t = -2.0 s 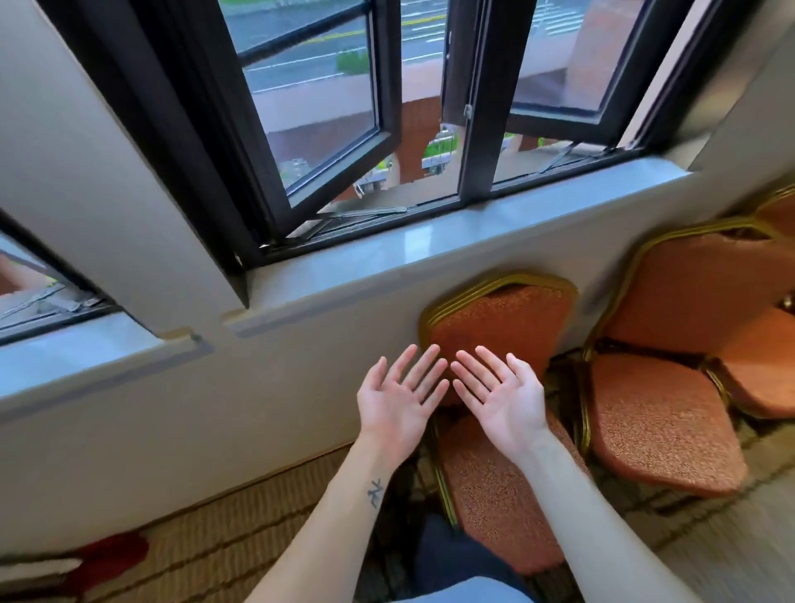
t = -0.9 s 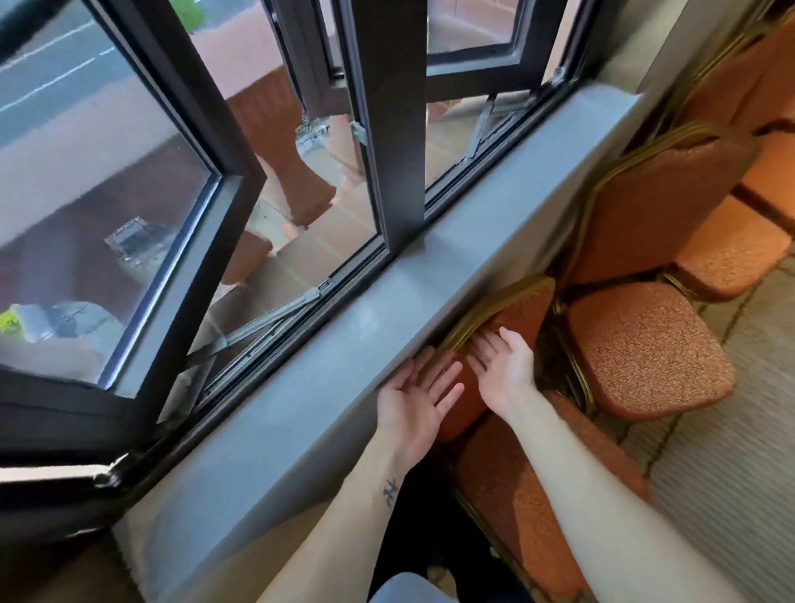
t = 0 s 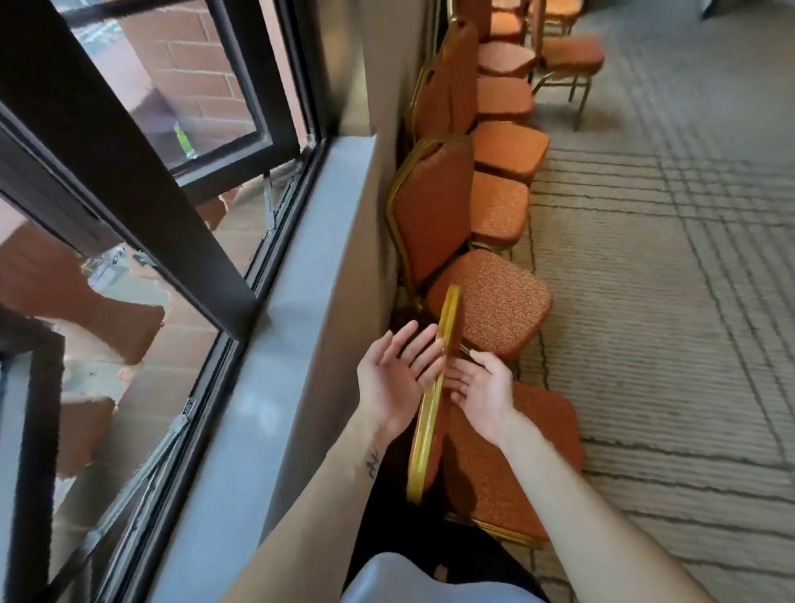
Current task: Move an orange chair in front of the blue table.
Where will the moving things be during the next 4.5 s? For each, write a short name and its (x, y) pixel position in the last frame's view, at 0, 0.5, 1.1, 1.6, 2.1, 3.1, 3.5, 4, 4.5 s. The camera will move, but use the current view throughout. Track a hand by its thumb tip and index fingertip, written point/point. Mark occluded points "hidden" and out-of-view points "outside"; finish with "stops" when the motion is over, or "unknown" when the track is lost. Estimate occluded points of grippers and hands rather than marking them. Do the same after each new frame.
orange chair with gold frame: (466, 441) (507, 447) (547, 457) (558, 456) (569, 447) (612, 455) (619, 458) (615, 475) (628, 450)
left hand: (395, 337)/(417, 329) (563, 333)/(571, 325) (688, 383)/(747, 381) (761, 393)/outside (775, 376)/outside outside outside outside outside
right hand: (468, 355)/(438, 363) (583, 376)/(556, 382) (726, 408)/(716, 394) outside/(786, 403) outside outside outside outside outside

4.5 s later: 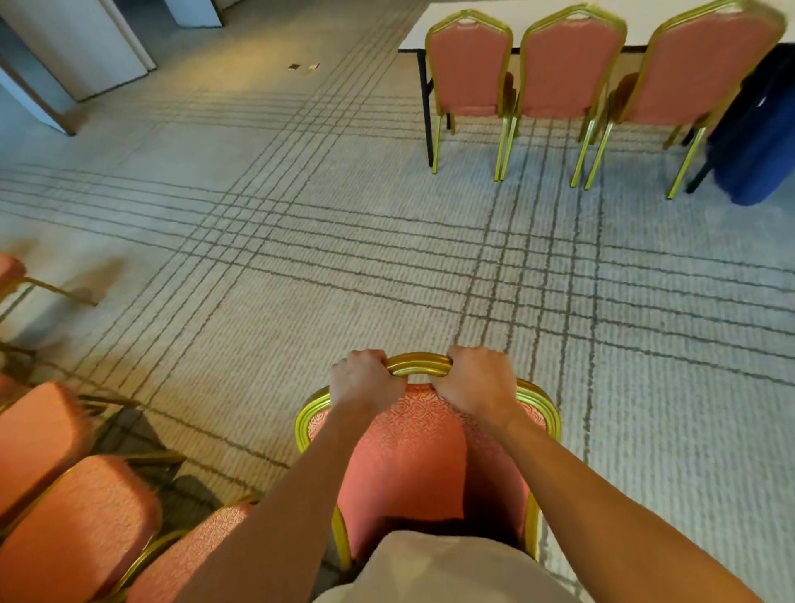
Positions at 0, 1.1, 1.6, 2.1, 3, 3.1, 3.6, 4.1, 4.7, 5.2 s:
orange chair with gold frame: (426, 472) (594, 241) (679, 197) outside outside outside outside outside outside outside
left hand: (397, 374)/(384, 373) (619, 178)/(598, 170) (724, 142)/(701, 133) outside outside outside outside outside outside outside
right hand: (430, 367)/(450, 369) (657, 190)/(684, 198) (759, 160)/(777, 168) outside outside outside outside outside outside outside

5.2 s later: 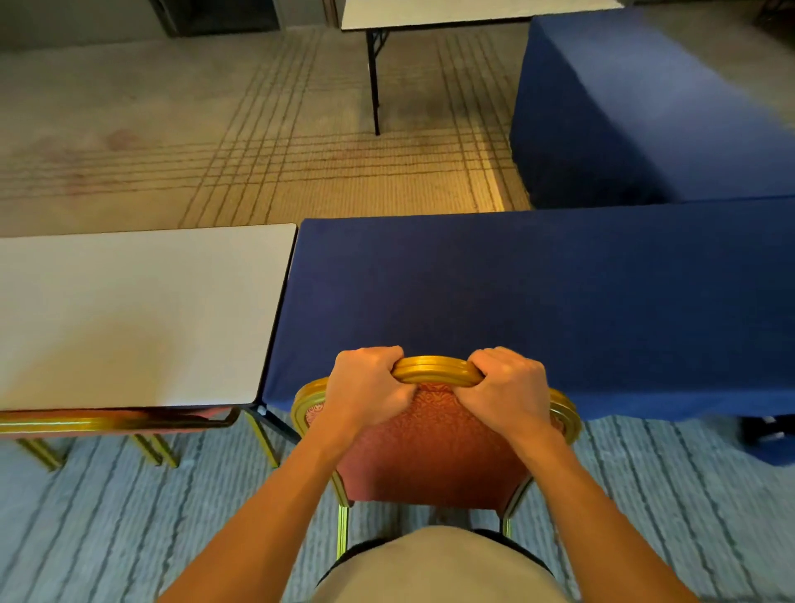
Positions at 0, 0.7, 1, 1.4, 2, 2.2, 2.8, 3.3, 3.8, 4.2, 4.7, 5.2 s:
orange chair with gold frame: (431, 454) (432, 416) (426, 428) (422, 521) outside outside outside outside outside (430, 538) (421, 452) (422, 422)
left hand: (406, 378)/(386, 383) (404, 358)/(387, 361) (399, 367)/(381, 376) (404, 471)/(386, 472) outside outside outside outside outside (406, 576)/(403, 575) (400, 464)/(400, 456) (392, 412)/(397, 408)
right hand: (459, 367)/(476, 380) (442, 352)/(464, 355) (439, 361)/(457, 367) (436, 471)/(453, 465) outside outside outside outside outside (476, 568)/(471, 554) (460, 459)/(455, 448) (450, 412)/(443, 404)

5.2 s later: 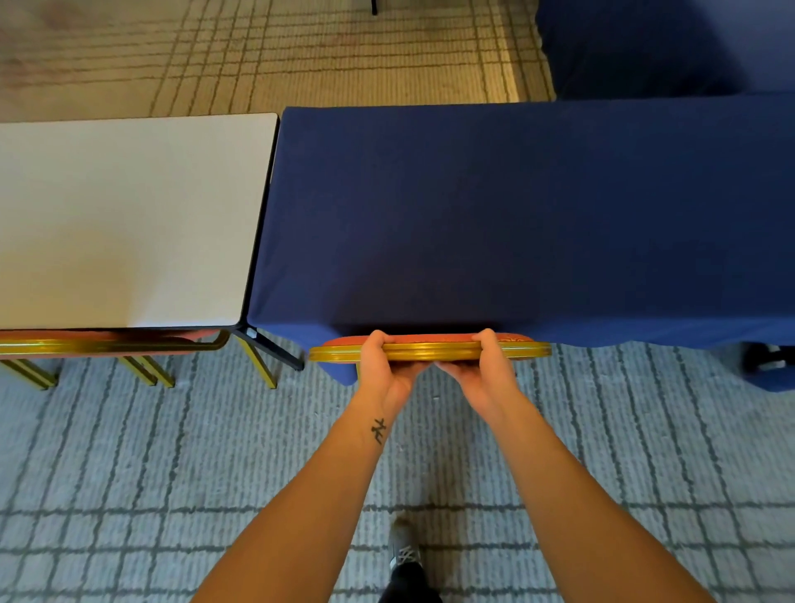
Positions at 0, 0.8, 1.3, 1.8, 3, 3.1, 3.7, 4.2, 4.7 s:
left hand: (399, 337)/(404, 333) (391, 343)/(411, 352) (351, 533)/(385, 501) outside unknown
right hand: (465, 338)/(457, 329) (483, 345)/(462, 351) (454, 492)/(426, 474) outside unknown

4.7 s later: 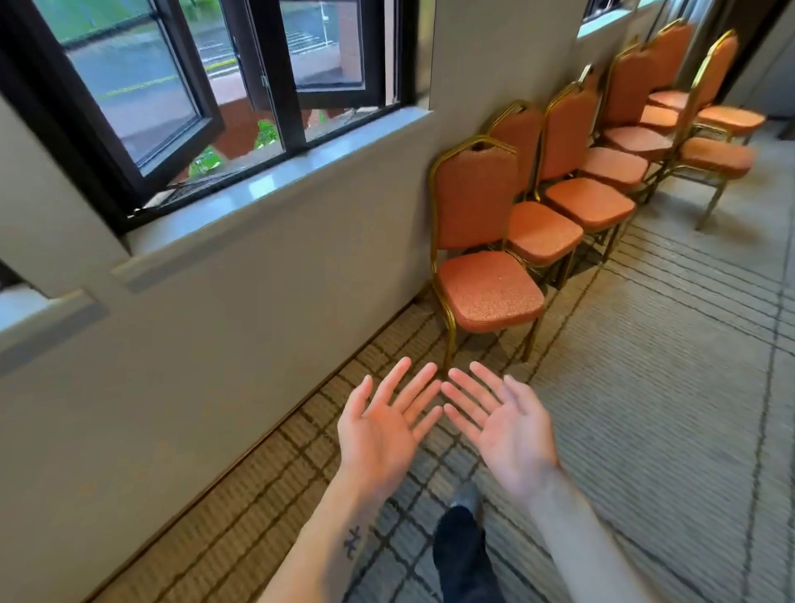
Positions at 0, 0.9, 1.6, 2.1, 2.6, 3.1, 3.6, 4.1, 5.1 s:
orange chair with gold frame: (481, 252) (481, 252) (481, 252) (481, 252) (468, 258) (473, 255) (480, 265) (489, 281) (510, 306)
left hand: (376, 379)/(410, 368) (369, 191)/(389, 194) (398, 133)/(415, 140) (441, 116)/(453, 125) (447, 126)/(458, 134) (455, 119)/(466, 129) (488, 111)/(499, 123) (543, 130)/(554, 142) (574, 188)/(581, 189)
right hand: (506, 379)/(475, 369) (444, 197)/(430, 199) (455, 139)/(445, 141) (481, 129)/(472, 131) (480, 138)/(471, 141) (489, 134)/(480, 133) (517, 138)/(508, 146) (549, 155)/(532, 160) (558, 176)/(560, 180)

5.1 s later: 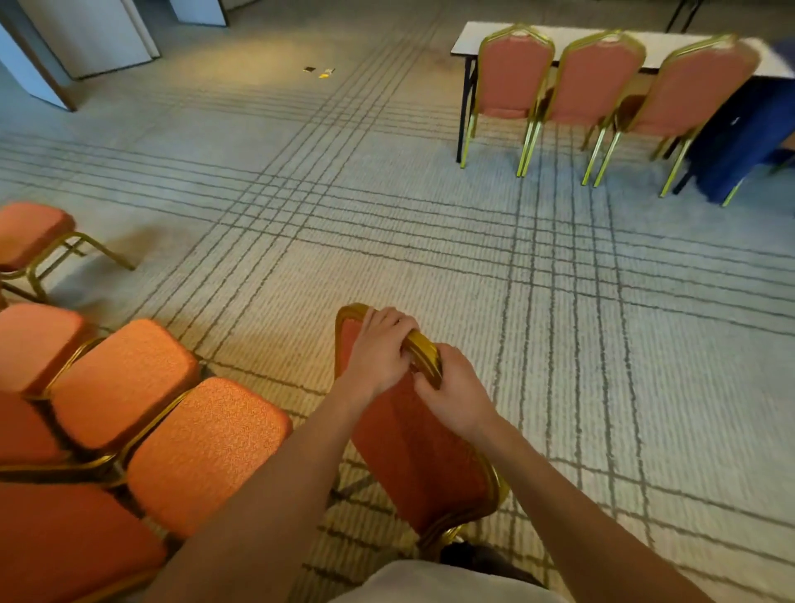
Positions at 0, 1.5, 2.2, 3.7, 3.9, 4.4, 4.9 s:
orange chair with gold frame: (416, 441) (420, 400) (457, 383) (489, 335) (508, 322) (578, 291) (625, 253)
left hand: (409, 350)/(414, 340) (393, 299)/(382, 299) (445, 291)/(432, 293) (512, 226)/(491, 226) (548, 211)/(524, 211) (638, 188)/(617, 183) (677, 160)/(672, 144)
right hand: (416, 373)/(424, 369) (412, 304)/(423, 298) (471, 291)/(477, 277) (535, 236)/(551, 247) (568, 224)/(583, 235) (659, 198)/(678, 206) (713, 156)/(728, 164)

